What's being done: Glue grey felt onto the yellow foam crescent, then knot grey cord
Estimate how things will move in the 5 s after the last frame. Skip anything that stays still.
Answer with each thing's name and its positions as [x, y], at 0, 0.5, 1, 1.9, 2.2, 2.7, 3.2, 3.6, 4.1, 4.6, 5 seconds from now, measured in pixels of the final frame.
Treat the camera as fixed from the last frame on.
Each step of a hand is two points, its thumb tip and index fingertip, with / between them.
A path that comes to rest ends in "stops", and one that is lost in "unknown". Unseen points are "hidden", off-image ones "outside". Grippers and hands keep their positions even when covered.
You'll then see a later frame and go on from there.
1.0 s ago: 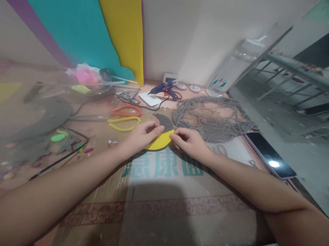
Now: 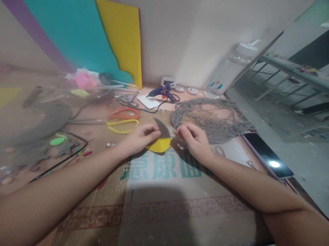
yellow and grey foam crescent: [163, 139] [166, 144] [167, 146] [167, 138] [168, 134] [168, 135] [168, 136] [170, 137] [171, 136] [171, 135] [163, 135]
bundle of grey cord: [210, 120] [209, 119] [209, 119] [212, 121] [218, 124] [220, 124] [218, 124] stops
left hand: [164, 134]/[157, 138] [166, 139]/[159, 144] [165, 135]/[157, 145] [161, 122]/[158, 124] [156, 122]/[157, 114] [156, 123]/[156, 122] [157, 125]/[159, 120] [157, 126]/[160, 123] [157, 124]/[157, 123] [163, 129]/[162, 129] [163, 128]/[157, 134]
right hand: [180, 126]/[176, 135] [171, 133]/[174, 140] [170, 132]/[174, 139] [170, 127]/[173, 132] [172, 125]/[173, 129] [172, 126]/[172, 130] [172, 127]/[172, 130] [172, 126]/[173, 130] [173, 125]/[174, 129] [177, 124]/[176, 128] [176, 126]/[171, 128]

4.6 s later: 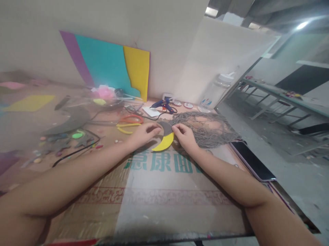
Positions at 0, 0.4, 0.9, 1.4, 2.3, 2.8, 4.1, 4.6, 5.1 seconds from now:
yellow and grey foam crescent: [168, 136] [161, 135] [161, 136] [161, 137] [165, 128] stops
left hand: [161, 130]/[161, 131] [161, 129]/[156, 135] [161, 130]/[155, 136] [160, 131]/[159, 134] [164, 139]/[160, 135] [156, 127]/[155, 132] [158, 125]/[158, 128] stops
right hand: [172, 127]/[172, 131] [172, 128]/[168, 131] [169, 132]/[169, 133] [163, 142]/[165, 136] [173, 137]/[173, 136] [164, 140]/[167, 137] [177, 125]/[178, 129] [179, 123]/[178, 124] [176, 110]/[176, 103]

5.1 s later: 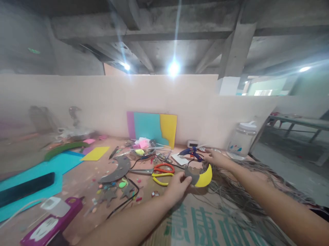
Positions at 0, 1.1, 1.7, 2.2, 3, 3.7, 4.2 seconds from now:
yellow and grey foam crescent: [199, 178] [200, 180] [193, 174] stops
blue hot glue gun: [190, 151] hidden [219, 180] [215, 191] stops
left hand: [194, 177]/[192, 180] [192, 177]/[190, 183] [188, 171]/[182, 178] stops

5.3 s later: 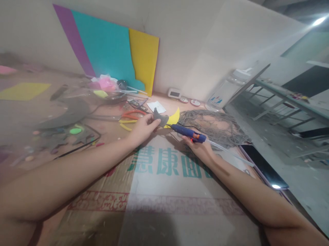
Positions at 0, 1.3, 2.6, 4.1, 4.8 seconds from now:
yellow and grey foam crescent: [168, 121] [169, 122] [170, 125] [173, 128] [169, 119]
blue hot glue gun: [188, 132] [190, 130] [192, 129] [174, 94] [169, 102]
left hand: [160, 120]/[155, 125] [162, 121]/[157, 126] [163, 123]/[159, 127] [167, 125]/[160, 128] [164, 122]/[161, 123]
right hand: [182, 136]/[184, 135] [183, 134]/[186, 134] [185, 132]/[190, 136] [175, 99]/[175, 99] [188, 113]/[187, 116]

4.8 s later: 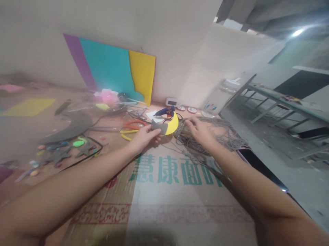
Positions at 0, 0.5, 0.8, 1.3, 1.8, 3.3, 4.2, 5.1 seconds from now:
yellow and grey foam crescent: [168, 128] [166, 128] [169, 134] [171, 138] [173, 141] [173, 137] [171, 135] [175, 142]
left hand: [162, 131]/[160, 132] [163, 134]/[160, 133] [163, 138]/[161, 135] [165, 139]/[163, 136] [163, 139]/[164, 138] [163, 139]/[164, 136] [166, 133]/[161, 134] [169, 140]/[165, 142]
right hand: [185, 122]/[184, 124] [168, 144]/[166, 146] [176, 136]/[174, 137] [184, 128]/[182, 129] [185, 129]/[184, 130] [183, 136]/[177, 130] [197, 121]/[193, 121] [175, 146]/[176, 148]

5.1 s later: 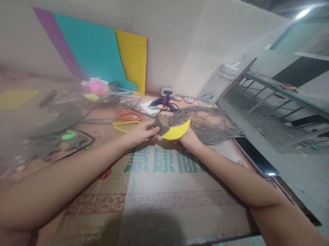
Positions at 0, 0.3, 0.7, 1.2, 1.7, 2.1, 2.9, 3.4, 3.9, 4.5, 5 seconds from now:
yellow and grey foam crescent: [171, 132] [167, 125] [169, 127] [169, 130] [168, 131] stops
left hand: [163, 130]/[160, 132] [162, 124]/[157, 126] [163, 127]/[159, 128] [164, 131]/[158, 133] [164, 133]/[159, 133] [164, 135]/[158, 135] stops
right hand: [171, 136]/[171, 138] [170, 135]/[168, 130] [172, 127]/[174, 131] [167, 131]/[171, 133] [167, 132]/[170, 130] [165, 134]/[168, 137] [166, 134]/[168, 137] [167, 131]/[170, 136] [167, 130]/[171, 136] [168, 129]/[170, 132] [166, 131]/[170, 130]

